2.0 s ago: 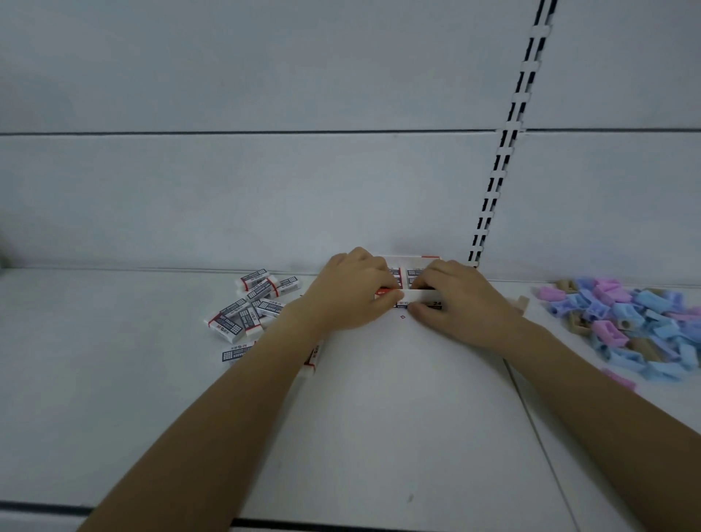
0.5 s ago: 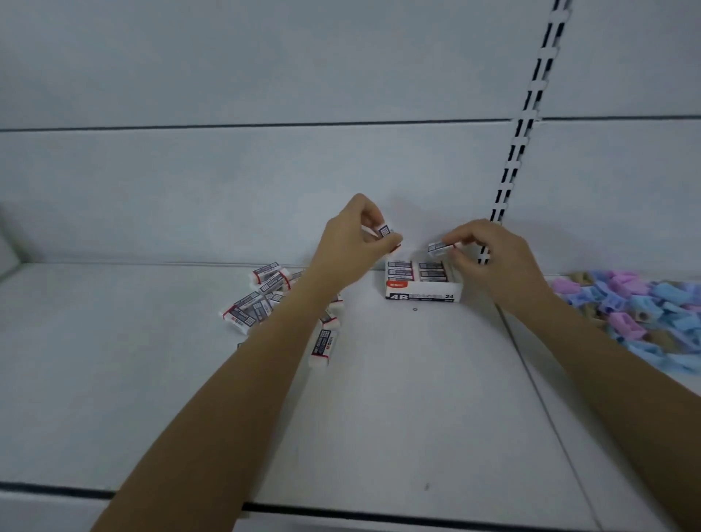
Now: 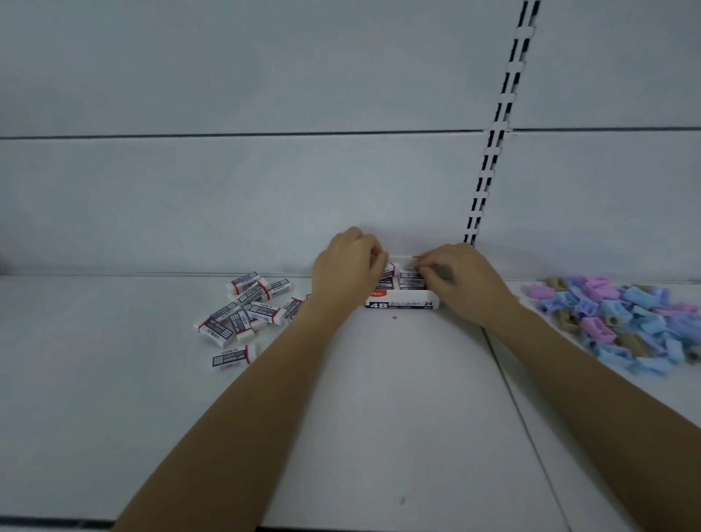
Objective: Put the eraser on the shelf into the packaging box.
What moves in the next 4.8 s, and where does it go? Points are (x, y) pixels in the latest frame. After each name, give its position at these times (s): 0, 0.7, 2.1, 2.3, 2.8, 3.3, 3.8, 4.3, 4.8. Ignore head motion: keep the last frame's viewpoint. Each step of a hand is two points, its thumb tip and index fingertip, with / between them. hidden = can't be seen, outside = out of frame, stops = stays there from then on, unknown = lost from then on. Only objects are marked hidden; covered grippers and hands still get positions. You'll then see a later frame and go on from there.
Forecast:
white sleeved eraser: hidden hidden (292, 308) (295, 303) (299, 299) (388, 274) (383, 272) (387, 271) hidden
white sleeved eraser: hidden hidden (313, 301) (327, 313) (336, 304) (413, 267) (409, 268) (406, 273) hidden
white sleeved eraser: hidden hidden hidden hidden hidden (271, 308) (271, 308) (271, 308) (285, 301)
left hand: (381, 243)/(376, 249) (390, 270)/(369, 280) (289, 275)/(300, 276) (308, 308)/(299, 296) (304, 295)/(306, 274) (391, 272)/(392, 266) (385, 266)/(389, 269) (394, 274)/(389, 285) (342, 264)/(356, 258)
right hand: (421, 267)/(411, 270) (401, 276)/(401, 279) (333, 325)/(316, 318) (335, 325)/(334, 327) (351, 303)/(346, 298) (424, 269)/(416, 262) (424, 272)/(416, 267) (408, 270)/(414, 282) (401, 268)/(395, 267)

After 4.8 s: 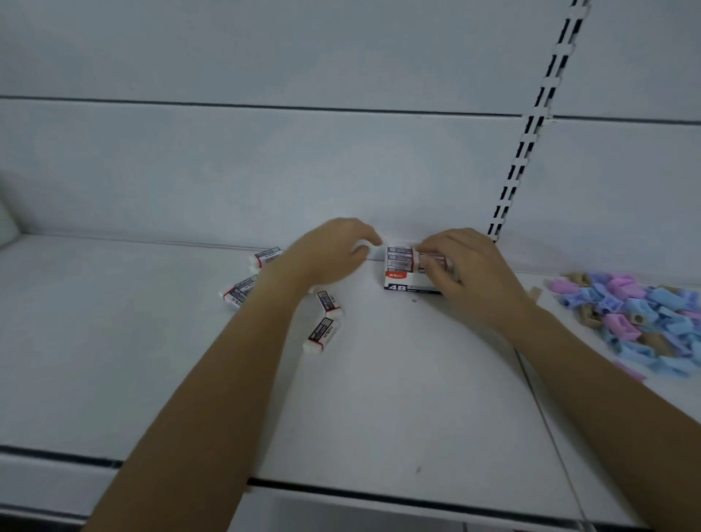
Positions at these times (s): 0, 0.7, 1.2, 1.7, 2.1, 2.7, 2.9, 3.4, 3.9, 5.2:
white sleeved eraser: (306, 278) (324, 270) (397, 259) (406, 261) (404, 263) hidden hidden hidden hidden hidden
white sleeved eraser: (329, 303) (357, 306) (431, 253) (431, 263) (431, 265) hidden hidden hidden hidden hidden
white sleeved eraser: (299, 264) (299, 264) (299, 264) (299, 264) (299, 264) (299, 264) (299, 264) (308, 263) (373, 227) (400, 266)
white sleeved eraser: (320, 333) (320, 333) (320, 333) (320, 333) (320, 333) (320, 333) (320, 333) (353, 325) (431, 249) (431, 268)
left hand: (365, 245)/(379, 240) (316, 276)/(327, 264) (404, 260)/(403, 256) (413, 258)/(394, 274) (405, 261)/(394, 272) (341, 240)/(349, 237) (296, 257)/(304, 244) (308, 264)/(303, 254) (375, 232)/(379, 209) (400, 266)/(402, 274)
right hand: (425, 252)/(417, 251) (356, 316)/(361, 310) (450, 263)/(438, 255) (448, 264)/(434, 259) (438, 274)/(440, 282) (405, 281)/(405, 258) (355, 312)/(341, 290) (362, 328)/(350, 316) (429, 262)/(426, 243) (443, 273)/(432, 275)

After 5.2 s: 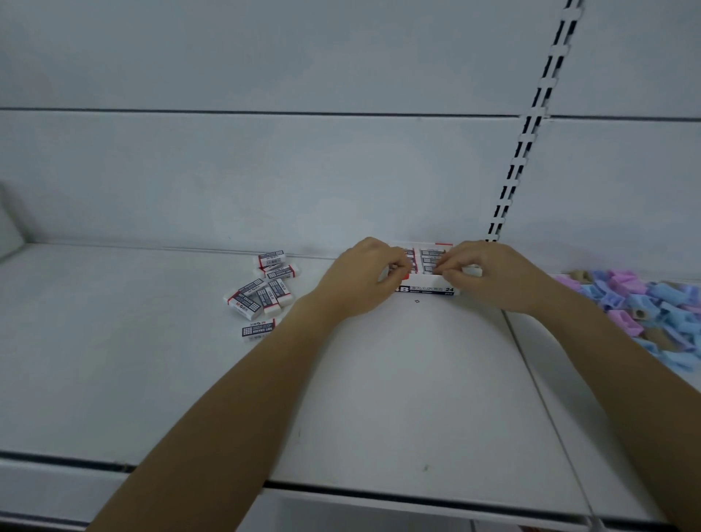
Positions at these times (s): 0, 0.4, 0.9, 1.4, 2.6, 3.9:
white sleeved eraser: (271, 259) (271, 259) (273, 256) (275, 254) (408, 245) hidden
left hand: (403, 267)/(405, 274) (408, 274)/(401, 276) (326, 214)/(328, 215) (273, 256)/(272, 242) (408, 247)/(412, 242) (374, 236)/(380, 227)
right hand: (445, 272)/(434, 275) (429, 287)/(426, 271) (403, 282)/(397, 264) (298, 287)/(285, 273) (454, 249)/(446, 243) (423, 266)/(430, 226)

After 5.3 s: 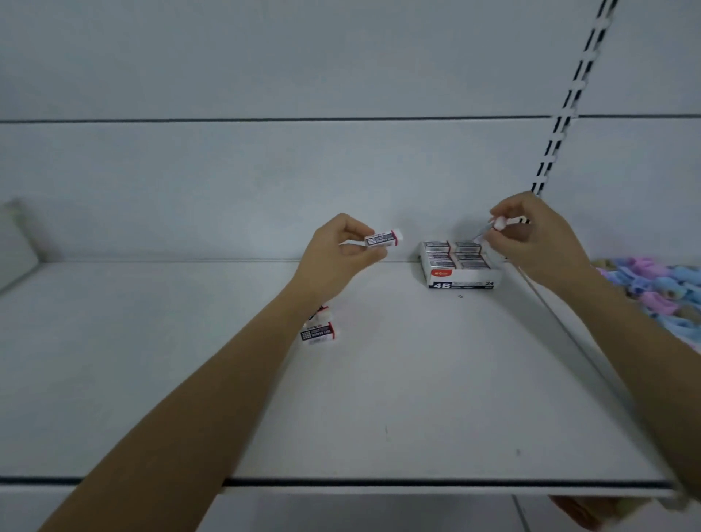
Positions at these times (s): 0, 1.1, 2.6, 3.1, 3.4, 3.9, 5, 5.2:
white sleeved eraser: (382, 238) (447, 253) hidden hidden hidden hidden hidden hidden
white sleeved eraser: (490, 228) (471, 252) hidden hidden hidden hidden hidden hidden
white sleeved eraser: hidden hidden (318, 288) (339, 263) (378, 238) (447, 263) hidden hidden
white sleeved eraser: hidden hidden (357, 296) (383, 260) (453, 247) (477, 262) hidden hidden
left hand: (384, 249)/(372, 236) (459, 262)/(443, 265) (326, 287)/(329, 274) (337, 256)/(340, 243) (379, 230)/(384, 220) (447, 256)/(442, 256) (369, 248)/(364, 246) (314, 290)/(303, 282)
right hand: (486, 230)/(490, 216) (477, 253)/(471, 257) (360, 302)/(352, 290) (388, 265)/(370, 254) (458, 245)/(450, 240) (488, 261)/(479, 256) (445, 284)/(428, 276) (372, 328)/(350, 312)

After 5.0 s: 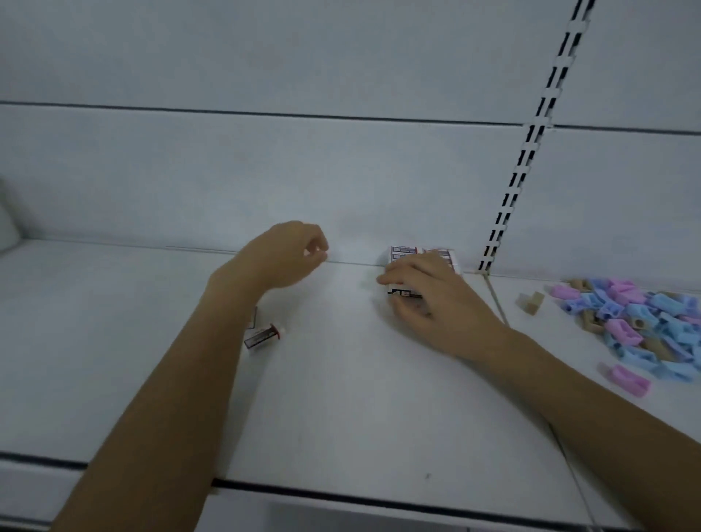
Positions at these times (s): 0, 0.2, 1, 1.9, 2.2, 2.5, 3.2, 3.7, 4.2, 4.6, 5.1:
white sleeved eraser: (253, 318) (253, 318) hidden (329, 273) (355, 263) (395, 266) (400, 274) hidden hidden hidden hidden
white sleeved eraser: (263, 338) (263, 338) (263, 338) (263, 338) (376, 304) (455, 262) (441, 273) hidden hidden hidden hidden
brown pencil sharpener: (533, 303) (533, 303) (533, 303) (533, 303) (533, 303) (533, 303) (533, 303) (533, 303) (533, 303) (533, 303) (574, 296)
left hand: (325, 249)/(324, 246) (265, 288)/(256, 278) (292, 276)/(309, 273) (334, 278)/(343, 266) (362, 265)/(367, 254) (401, 269)/(403, 263) (406, 281)/(409, 278) (413, 299)/(406, 268) (409, 294)/(404, 270) (492, 282)/(494, 275) (542, 296)/(533, 285)
right hand: (392, 293)/(380, 283) (307, 332)/(293, 314) (310, 326)/(288, 309) (363, 327)/(346, 306) (384, 308)/(373, 303) (466, 268)/(455, 259) (448, 279)/(438, 274) (435, 290)/(436, 272) (436, 291)/(437, 265) (543, 258)/(527, 241) (607, 338)/(586, 321)

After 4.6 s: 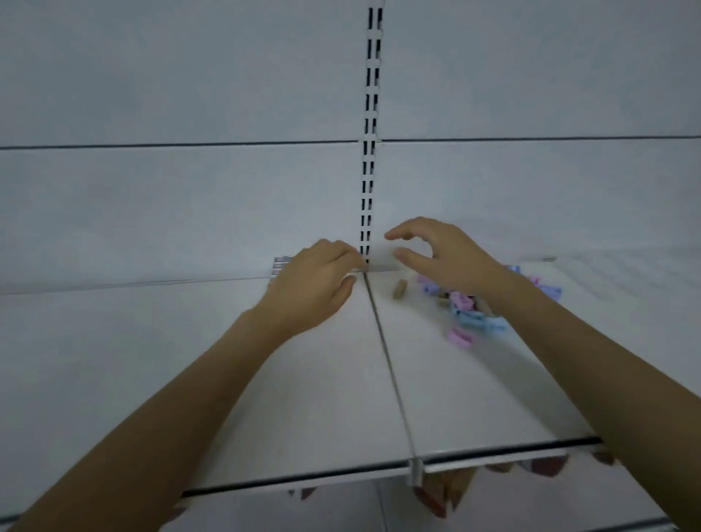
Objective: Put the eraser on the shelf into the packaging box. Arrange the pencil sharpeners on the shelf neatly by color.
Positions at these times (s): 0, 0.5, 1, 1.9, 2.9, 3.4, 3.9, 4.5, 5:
brown pencil sharpener: (400, 290) (422, 276) (448, 260) (614, 254) (582, 264) hidden hidden (579, 260) (579, 260)
pink pencil sharpener: (461, 301) (464, 301) (488, 267) outside (596, 264) (595, 263) (605, 258) stops
pink pencil sharpener: (461, 338) (461, 338) (461, 338) (461, 338) (461, 338) (461, 338) (461, 338) (438, 325) (409, 294)
blue pencil sharpener: hidden hidden hidden hidden (490, 325) (490, 325) (483, 319) (474, 312) (453, 293)
left hand: (354, 274)/(361, 268) (410, 281)/(405, 273) (461, 269)/(444, 259) (618, 250)/(617, 250) (589, 256)/(571, 254) (599, 255)/(582, 261) (550, 264)/(536, 258) (443, 321)/(437, 309) (412, 297)/(415, 289)
right hand: (394, 248)/(383, 236) (456, 306)/(442, 296) (479, 278)/(476, 258) outside (613, 258)/(601, 262) (619, 258)/(604, 269) (618, 261)/(589, 251) (489, 317)/(469, 313) (446, 302)/(432, 292)

